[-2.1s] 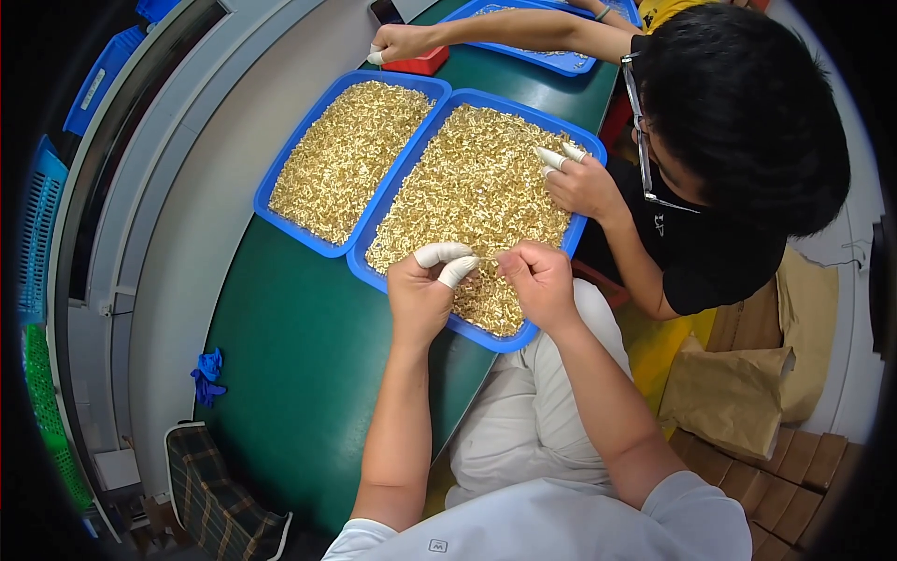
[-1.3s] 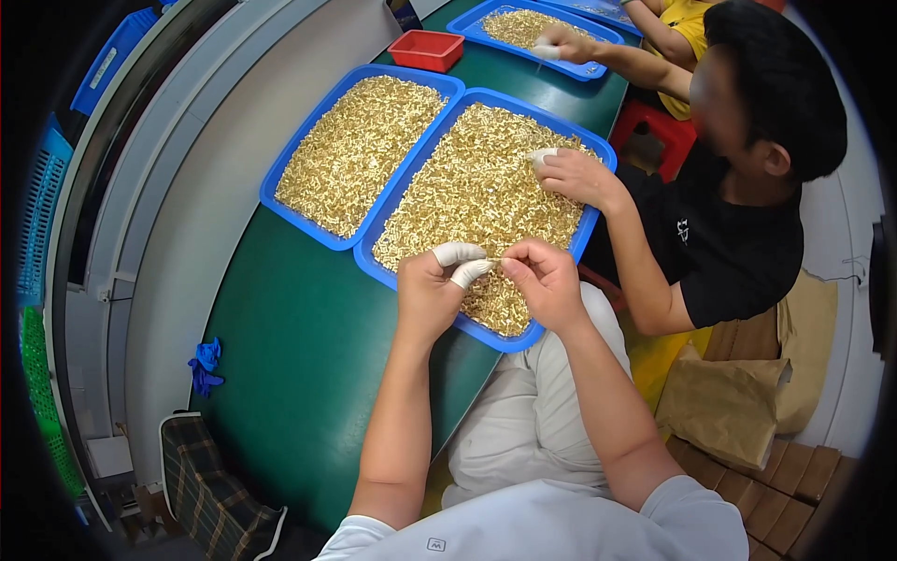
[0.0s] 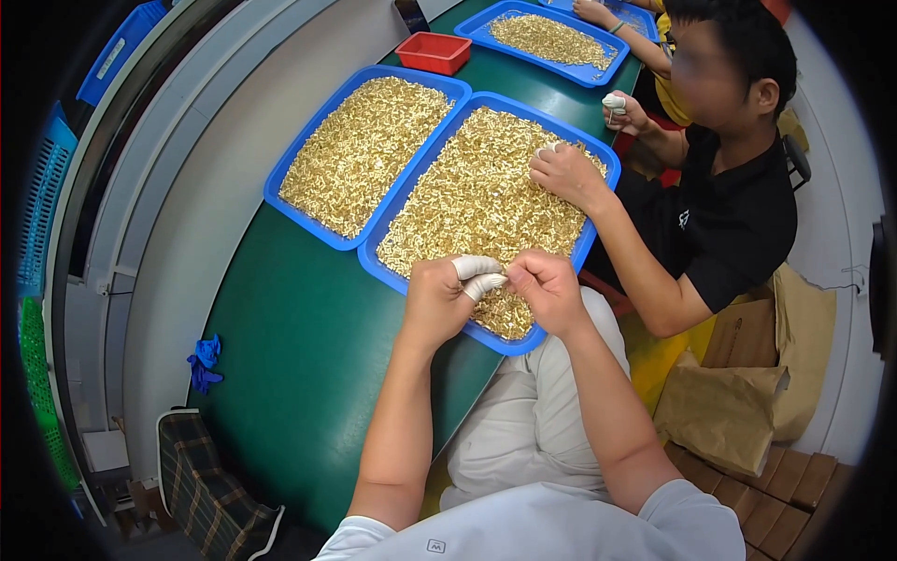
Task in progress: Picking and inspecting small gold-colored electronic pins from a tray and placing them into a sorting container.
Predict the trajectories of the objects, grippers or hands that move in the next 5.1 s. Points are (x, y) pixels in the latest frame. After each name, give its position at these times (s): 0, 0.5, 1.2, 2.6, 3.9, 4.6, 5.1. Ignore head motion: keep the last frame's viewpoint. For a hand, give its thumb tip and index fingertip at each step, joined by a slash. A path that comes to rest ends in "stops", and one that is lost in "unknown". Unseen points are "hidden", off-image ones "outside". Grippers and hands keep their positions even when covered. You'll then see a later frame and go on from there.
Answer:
thin metal needle rod: (503, 273) (501, 269) (389, 149) (470, 240) hidden (514, 254) (502, 250)
left hand: (496, 275)/(494, 264) (505, 280)/(495, 241) (474, 240)/(478, 227) (453, 232)/(452, 233) (467, 231)/(473, 226) (486, 271)/(480, 262) (468, 251)/(466, 238)
right hand: (508, 268)/(509, 278) (510, 265)/(510, 272) (397, 140)/(417, 148) (474, 229)/(471, 255) (417, 137)/(436, 156) (537, 242)/(529, 264) (527, 249)/(523, 273)

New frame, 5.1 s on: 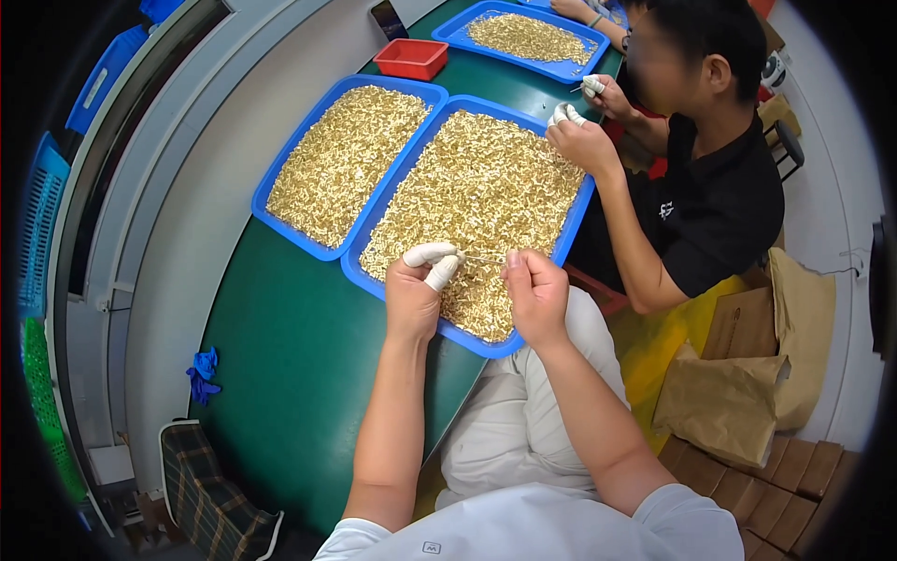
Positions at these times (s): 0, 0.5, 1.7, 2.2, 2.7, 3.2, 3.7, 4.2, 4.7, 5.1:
thin metal needle rod: (485, 255) (481, 263) (482, 265) (483, 264) (477, 271) (486, 285) (492, 282) (495, 282) (476, 283) (476, 282)
left hand: (451, 258)/(449, 245) (455, 267)/(450, 253) (452, 261)/(445, 245) (455, 262)/(450, 249) (455, 258)/(449, 246) (464, 264)/(458, 253) (470, 266)/(468, 253) (470, 274)/(471, 269) (446, 272)/(454, 257) (449, 284)/(453, 268)
right hand: (510, 253)/(507, 277) (502, 257)/(504, 279) (505, 256)/(506, 281) (504, 255)/(505, 277) (494, 267)/(496, 274) (497, 278)/(503, 282) (501, 276)/(509, 278) (505, 282)/(511, 284) (493, 272)/(496, 277) (493, 266)/(493, 270)

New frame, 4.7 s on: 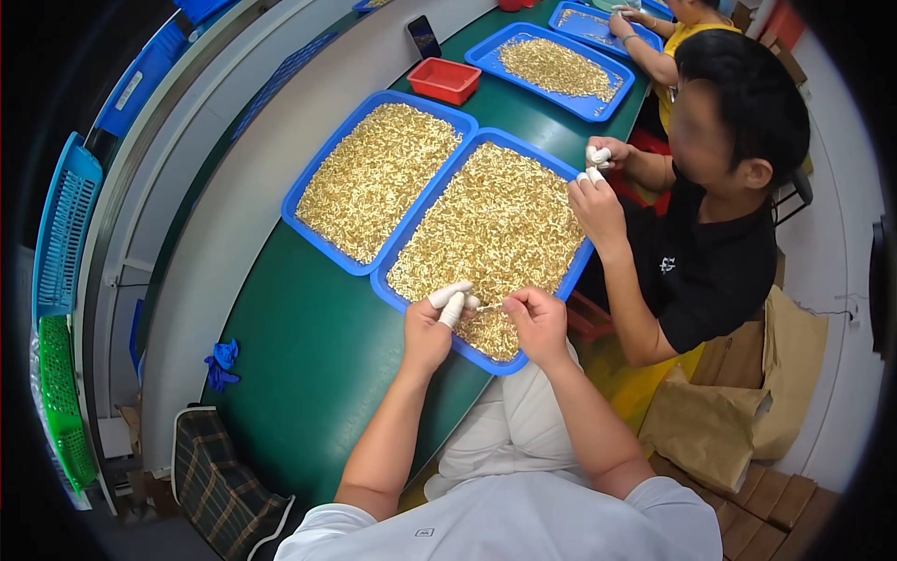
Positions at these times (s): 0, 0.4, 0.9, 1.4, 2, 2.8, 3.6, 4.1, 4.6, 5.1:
thin metal needle rod: (489, 306) (489, 305) (495, 304) (493, 305) (496, 296) (494, 300) (488, 281) (381, 184) (503, 274) (500, 287)
left hand: (464, 295)/(472, 282) (465, 305)/(470, 292) (474, 306)/(476, 299) (475, 309)/(476, 305) (473, 290)/(470, 277) (479, 300)/(477, 289) (457, 288)/(478, 291) (469, 293)/(479, 292) (486, 316)/(474, 288) (480, 297)/(476, 291)
right hand: (504, 298)/(507, 302) (506, 294)/(505, 296) (508, 294)/(507, 296) (504, 295)/(506, 300) (506, 292)/(508, 306) (507, 294)/(510, 308) (504, 264)/(509, 291) (393, 180)/(416, 195) (518, 263)/(512, 285) (516, 278)/(515, 298)

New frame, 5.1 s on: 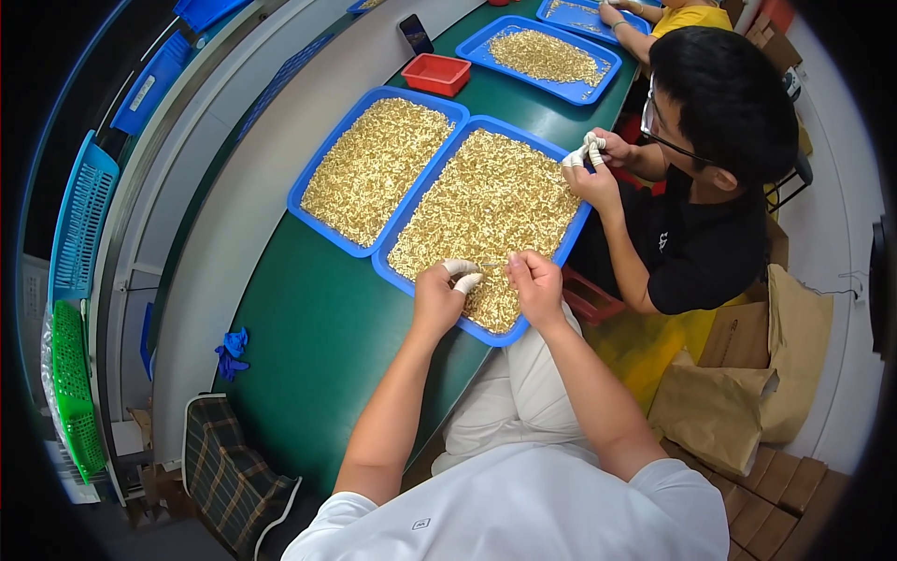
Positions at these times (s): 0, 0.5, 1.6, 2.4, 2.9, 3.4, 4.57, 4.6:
thin metal needle rod: (495, 264) (485, 272) (494, 270) (488, 276) (490, 273) (489, 274) (484, 280) (485, 280)
right hand: (510, 254)/(510, 274) (499, 262)/(506, 275) (509, 260)/(509, 276) (497, 270)/(501, 276) (502, 264)/(504, 277) (496, 270)/(501, 278) stops

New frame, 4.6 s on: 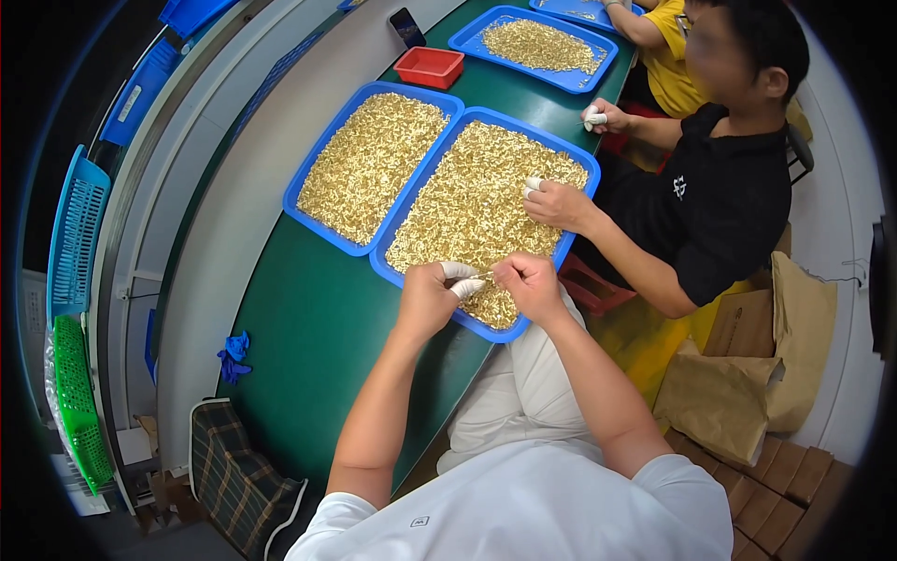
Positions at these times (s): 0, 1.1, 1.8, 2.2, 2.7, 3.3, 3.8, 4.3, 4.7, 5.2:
thin metal needle rod: (485, 275) (500, 261) (491, 262) (486, 265) (491, 268) (491, 264) (382, 168) (465, 219) (488, 257) (484, 261)
left hand: (478, 284)/(474, 275) (492, 282)/(486, 258) (478, 265)/(479, 255) (470, 266)/(470, 256) (485, 274)/(481, 265) (484, 266)/(480, 248) (470, 258)/(469, 249) (485, 272)/(472, 248) (481, 277)/(474, 264) (460, 258)/(463, 252)
right hand: (494, 263)/(498, 276) (512, 249)/(507, 261) (505, 253)/(502, 264) (500, 257)/(502, 269) (496, 261)/(497, 273) (505, 260)/(502, 271) (395, 158)/(407, 166) (476, 203)/(471, 217) (501, 250)/(497, 259) (500, 257)/(500, 266)

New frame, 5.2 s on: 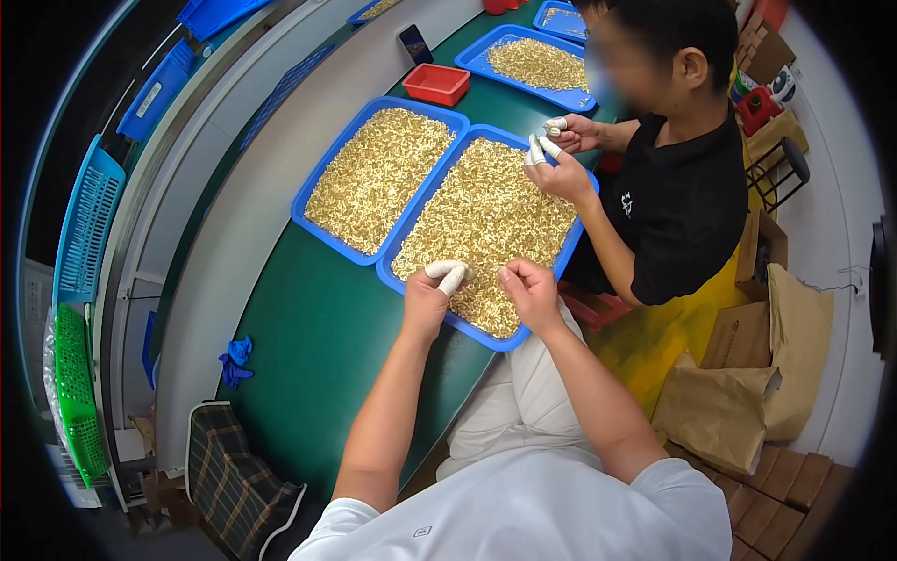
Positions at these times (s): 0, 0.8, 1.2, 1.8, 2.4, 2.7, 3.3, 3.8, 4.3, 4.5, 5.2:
left hand: (463, 270)/(466, 264) (466, 280)/(469, 272) (469, 277)/(471, 272) (478, 278)/(477, 273) (473, 279)/(472, 275) (463, 263)/(466, 259) (467, 265)/(471, 263) (478, 273)/(482, 274) (474, 289)/(474, 280) (473, 282)/(473, 279) (465, 264)/(467, 260)

